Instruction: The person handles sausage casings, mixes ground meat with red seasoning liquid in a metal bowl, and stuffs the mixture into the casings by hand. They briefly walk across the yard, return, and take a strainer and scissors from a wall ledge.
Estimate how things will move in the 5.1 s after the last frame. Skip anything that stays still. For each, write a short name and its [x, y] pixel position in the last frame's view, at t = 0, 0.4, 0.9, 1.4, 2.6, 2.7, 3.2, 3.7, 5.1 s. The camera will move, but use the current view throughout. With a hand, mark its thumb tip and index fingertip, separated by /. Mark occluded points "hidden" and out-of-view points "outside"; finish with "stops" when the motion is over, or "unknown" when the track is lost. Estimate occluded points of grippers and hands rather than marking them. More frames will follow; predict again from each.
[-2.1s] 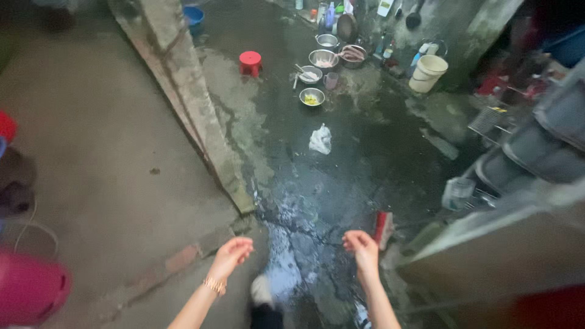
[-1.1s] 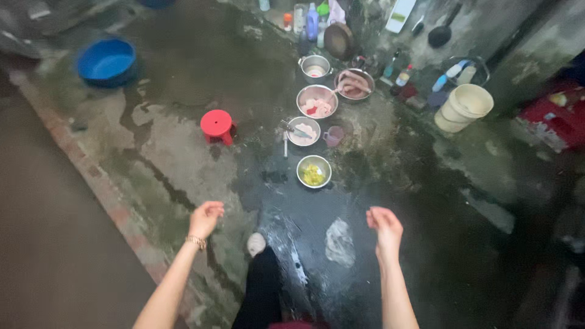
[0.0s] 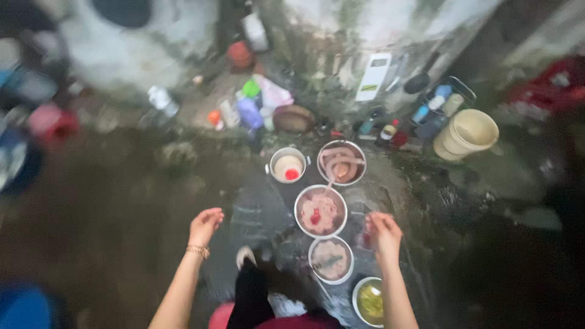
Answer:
left hand: [222, 214]/[225, 206] [266, 159]/[270, 157] [301, 154]/[304, 156] [323, 148]/[325, 147] [334, 153]/[336, 161] [332, 153]/[332, 157] [332, 154]/[335, 155] [333, 148]/[339, 153] [336, 160]/[338, 162]
right hand: [375, 220]/[372, 219] [372, 247]/[370, 246] [352, 196]/[349, 194] [364, 182]/[362, 182] [334, 154]/[334, 154] [321, 152]/[323, 151] [361, 187]/[363, 183] [340, 152]/[339, 148] [329, 153]/[330, 151]

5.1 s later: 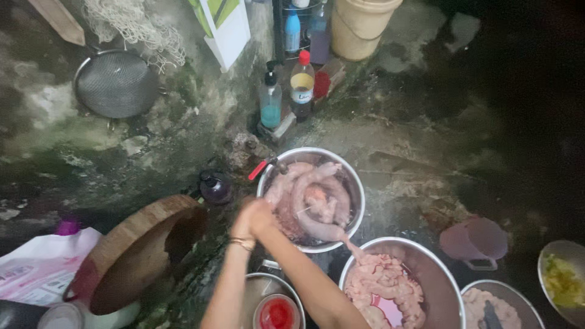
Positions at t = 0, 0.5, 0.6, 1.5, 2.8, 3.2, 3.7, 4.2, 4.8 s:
left hand: [264, 196]/[268, 195] [233, 195]/[238, 193] [235, 195]/[240, 193] [239, 194]/[241, 189] [246, 198]/[250, 191] [241, 196]/[253, 187] [257, 202]/[248, 193] [326, 209]/[329, 167] [234, 186]/[233, 188]
right hand: [242, 201]/[238, 196] [308, 186]/[305, 180] [308, 181]/[308, 179] [277, 203]/[272, 195] [303, 178]/[299, 177] [252, 199]/[241, 197] [295, 192]/[290, 180] [447, 201]/[446, 188] [309, 154]/[306, 151]

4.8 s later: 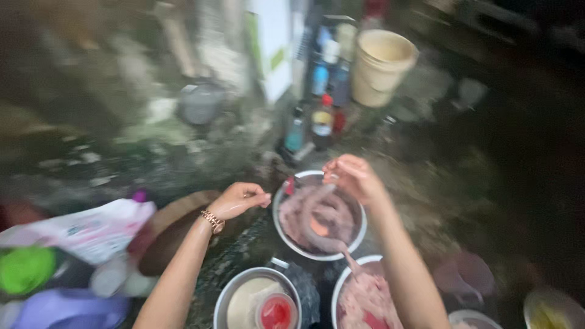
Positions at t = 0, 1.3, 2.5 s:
mesh strainer with wooden handle: [201, 102] [172, 124] [140, 105]
left hand: [266, 197]/[264, 199] [175, 211]/[176, 205] [194, 194]/[197, 182]
right hand: [329, 180]/[326, 178] [150, 71]/[167, 67] [207, 61]/[210, 71]

